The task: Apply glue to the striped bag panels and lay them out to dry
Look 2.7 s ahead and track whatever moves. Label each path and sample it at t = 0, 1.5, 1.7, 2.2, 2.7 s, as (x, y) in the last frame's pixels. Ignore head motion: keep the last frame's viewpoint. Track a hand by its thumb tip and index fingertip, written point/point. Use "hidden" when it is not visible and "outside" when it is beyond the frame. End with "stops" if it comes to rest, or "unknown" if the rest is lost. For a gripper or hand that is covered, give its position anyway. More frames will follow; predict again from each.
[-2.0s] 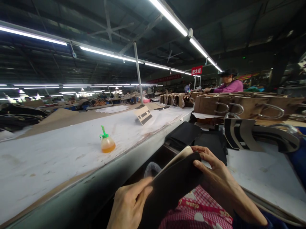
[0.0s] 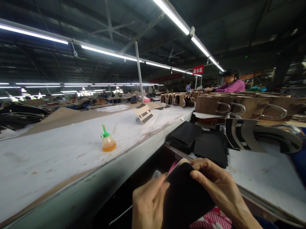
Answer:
black bag panel with beige backing: (179, 197) (187, 202) (189, 204) (176, 202) (167, 196)
left hand: (163, 183)/(171, 177) (176, 179)/(183, 178) (179, 177)/(185, 174) (166, 160)/(167, 180) (137, 163)/(158, 159)
right hand: (188, 169)/(193, 174) (195, 172)/(199, 183) (197, 174)/(199, 185) (206, 173)/(193, 177) (181, 173)/(186, 182)

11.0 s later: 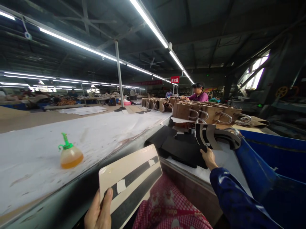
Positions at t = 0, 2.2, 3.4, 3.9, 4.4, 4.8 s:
beige bag panel with black stripes: (131, 183) (154, 199) (158, 205) (159, 208) (161, 215) (160, 216)
black lining sheet: (187, 150) (196, 155) (158, 216) (159, 219) (163, 218) (162, 217)
left hand: (109, 186)/(107, 181) (135, 187)/(136, 181) (135, 206)/(136, 183) (136, 219)/(140, 188) (138, 214)/(142, 186) (127, 203)/(138, 192)
right hand: (201, 145)/(203, 145) (204, 153)/(206, 154) (156, 207)/(141, 200) (157, 202)/(138, 201) (157, 201)/(139, 199) (153, 199)/(136, 195)

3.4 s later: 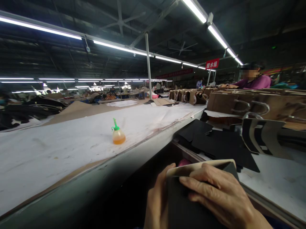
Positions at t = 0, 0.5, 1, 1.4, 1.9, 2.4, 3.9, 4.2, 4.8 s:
beige bag panel with black stripes: (198, 191) (200, 194) (201, 201) (198, 202) (193, 204) (189, 205) (190, 198) (186, 197) (189, 197)
black lining sheet: (198, 200) (200, 203) (203, 204) (200, 203) (196, 206) (193, 207) (198, 200) (189, 198) (192, 199)
left hand: (174, 183)/(172, 166) (176, 193)/(177, 171) (177, 191)/(177, 171) (165, 180)/(173, 174) (174, 180)/(180, 178) (170, 184)/(177, 181) (163, 178)/(168, 167) (168, 182)/(175, 183) (170, 183)/(179, 182)
right hand: (195, 191)/(182, 180) (195, 188)/(179, 180) (195, 188)/(178, 179) (190, 185)/(173, 176) (186, 187)/(171, 180) (193, 175)/(194, 174) (176, 173)/(175, 180) (191, 174)/(189, 169) (189, 168)/(186, 173)

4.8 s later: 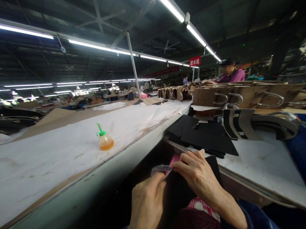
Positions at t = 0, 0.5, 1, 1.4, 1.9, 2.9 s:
beige bag panel with black stripes: (176, 191) (166, 177) (175, 184) (179, 186) (179, 189) (186, 191)
black lining sheet: (179, 192) (168, 186) (176, 185) (180, 187) (180, 189) (187, 191)
left hand: (159, 181)/(167, 178) (150, 172)/(155, 172) (155, 183)/(162, 178) (157, 181)/(165, 174) (165, 176)/(173, 170) (169, 178)/(180, 182)
right hand: (174, 163)/(173, 168) (180, 163)/(178, 162) (192, 151)/(198, 161) (194, 153)/(203, 162) (194, 158)/(202, 168) (197, 162)/(205, 174)

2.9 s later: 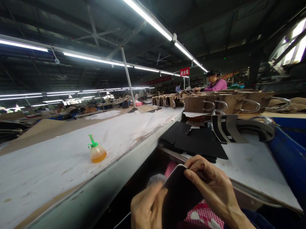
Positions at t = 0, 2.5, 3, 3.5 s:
beige bag panel with black stripes: (176, 198) (183, 195) (239, 160) hidden
black lining sheet: (177, 199) (183, 196) (239, 160) hidden
right hand: (185, 169)/(193, 179) (205, 190)/(205, 190) (266, 159)/(266, 159) (268, 147)/(266, 144)

